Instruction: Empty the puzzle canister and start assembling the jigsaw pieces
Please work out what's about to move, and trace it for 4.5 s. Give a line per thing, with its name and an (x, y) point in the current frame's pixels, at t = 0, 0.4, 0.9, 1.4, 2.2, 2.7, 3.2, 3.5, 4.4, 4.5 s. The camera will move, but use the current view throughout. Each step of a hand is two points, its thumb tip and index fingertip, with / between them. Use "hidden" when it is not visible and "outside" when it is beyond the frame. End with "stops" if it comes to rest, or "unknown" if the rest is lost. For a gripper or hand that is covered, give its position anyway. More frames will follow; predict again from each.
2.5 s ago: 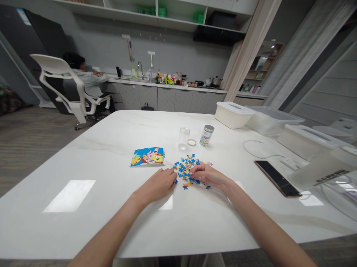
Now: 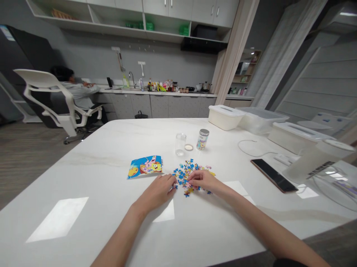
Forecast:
left hand: (173, 187)/(175, 188) (175, 188)/(177, 188) (183, 196)/(185, 194) (182, 191)/(184, 191) (181, 191)/(181, 192) (181, 192)/(181, 193) (178, 190)/(175, 195) (176, 193)/(175, 196) (177, 196)/(176, 198) (178, 196)/(177, 198)
right hand: (187, 183)/(188, 184) (193, 179)/(190, 182) (201, 175)/(196, 171) (196, 185)/(189, 179) (195, 190)/(194, 186) (195, 189)/(196, 187) (195, 188)/(194, 187) (195, 188)/(194, 187) (195, 193)/(200, 198) (196, 189)/(201, 196)

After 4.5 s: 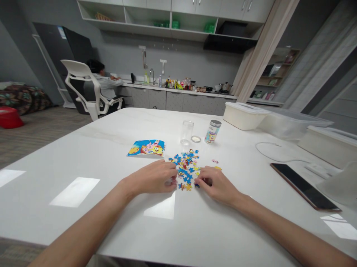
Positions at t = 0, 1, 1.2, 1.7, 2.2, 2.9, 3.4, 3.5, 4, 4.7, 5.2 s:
pile of colorful jigsaw pieces: (187, 168) (187, 165) (188, 165) (188, 166) (188, 166) (186, 167) (187, 165) (187, 165) (185, 165) (189, 167) (194, 169)
left hand: (173, 183)/(172, 184) (178, 183)/(178, 186) (177, 183)/(178, 186) (178, 188)/(180, 188) (178, 174)/(177, 178) (172, 171)/(173, 162) (180, 184)/(180, 162) (180, 183)/(182, 162) (181, 182)/(184, 162) (181, 177)/(184, 160) (180, 172)/(182, 158)
right hand: (195, 180)/(199, 189) (194, 185)/(196, 186) (194, 184)/(197, 182) (193, 182)/(194, 184) (195, 183)/(194, 186) (198, 171)/(199, 160) (189, 173)/(194, 157) (188, 173)/(193, 157) (185, 171)/(185, 157) (202, 161)/(196, 154) (223, 149)/(214, 154)

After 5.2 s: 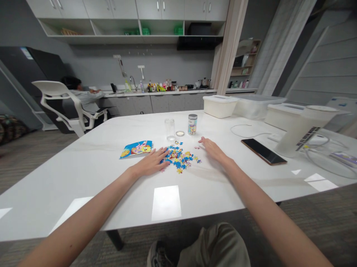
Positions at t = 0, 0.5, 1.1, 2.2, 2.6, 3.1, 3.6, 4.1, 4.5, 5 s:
pile of colorful jigsaw pieces: (181, 158) (180, 158) (176, 160) (173, 158) (174, 159) (176, 160) stops
left hand: (169, 163)/(170, 152) (170, 162)/(172, 152) (165, 157)/(170, 155) (161, 163)/(163, 159) (164, 163)/(168, 160) (165, 164)/(169, 161) (167, 162)/(170, 159) (166, 156)/(167, 152) (167, 153)/(166, 156) (164, 150)/(163, 150)
right hand: (201, 136)/(196, 143) (191, 144)/(186, 148) (181, 156)/(177, 153) (178, 159)/(174, 154) (178, 157)/(173, 152) (176, 159)/(173, 158) (182, 152)/(178, 154) (190, 150)/(186, 152) (185, 155)/(183, 155) (188, 149)/(184, 151)

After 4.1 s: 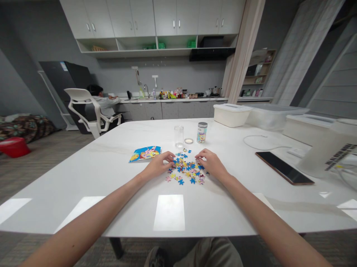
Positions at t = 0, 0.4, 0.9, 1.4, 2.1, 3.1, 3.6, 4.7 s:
pile of colorful jigsaw pieces: (186, 168) (184, 168) (184, 168) (180, 167) (180, 167) (179, 166) (185, 168) (184, 167)
left hand: (173, 164)/(175, 159) (174, 160)/(174, 163) (172, 157)/(171, 157) (169, 159)/(170, 161) (169, 168)/(171, 170) (173, 179)/(177, 173) (174, 179)/(179, 170) (179, 172)/(182, 172)
right hand: (199, 159)/(195, 161) (193, 164)/(191, 164) (196, 158)/(192, 159) (189, 168)/(183, 167) (189, 173)/(183, 172) (186, 174)/(179, 173) (193, 161)/(190, 155) (190, 166)/(188, 171)

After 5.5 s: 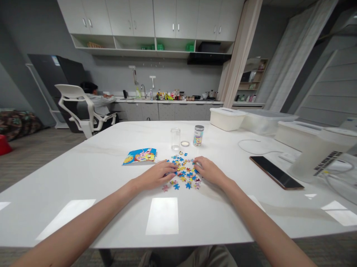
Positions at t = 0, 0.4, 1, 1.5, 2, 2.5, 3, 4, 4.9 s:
left hand: (175, 175)/(178, 175) (174, 171)/(178, 170) (174, 173)/(178, 171) (175, 179)/(179, 175) (174, 180)/(175, 181) (170, 174)/(172, 169) (171, 177)/(174, 171) (174, 183)/(175, 172) (175, 181)/(180, 170)
right hand: (195, 165)/(192, 163) (195, 166)/(192, 163) (194, 167)/(191, 166) (193, 168)/(189, 167) (192, 168)/(189, 168) (189, 168)/(188, 169) (184, 170)/(180, 165) (187, 168)/(184, 168) (199, 158)/(196, 156)

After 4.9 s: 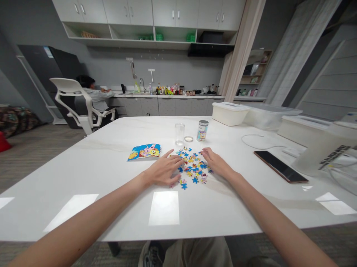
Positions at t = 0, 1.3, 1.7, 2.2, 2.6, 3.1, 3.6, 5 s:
pile of colorful jigsaw pieces: (191, 166) (188, 166) (185, 166) (185, 165) (184, 164) (183, 162) stops
left hand: (180, 176)/(185, 165) (163, 166)/(160, 161) (166, 170)/(163, 171) (173, 173)/(169, 172) (172, 176)/(171, 172) (175, 186)/(171, 176) (175, 188)/(171, 177) (171, 175)/(173, 176)
right hand: (203, 153)/(200, 151) (204, 158)/(202, 159) (196, 178)/(194, 168) (193, 171)/(192, 167) (190, 182)/(188, 168) (184, 181)/(182, 172) (187, 182)/(187, 174) (181, 178)/(178, 173)

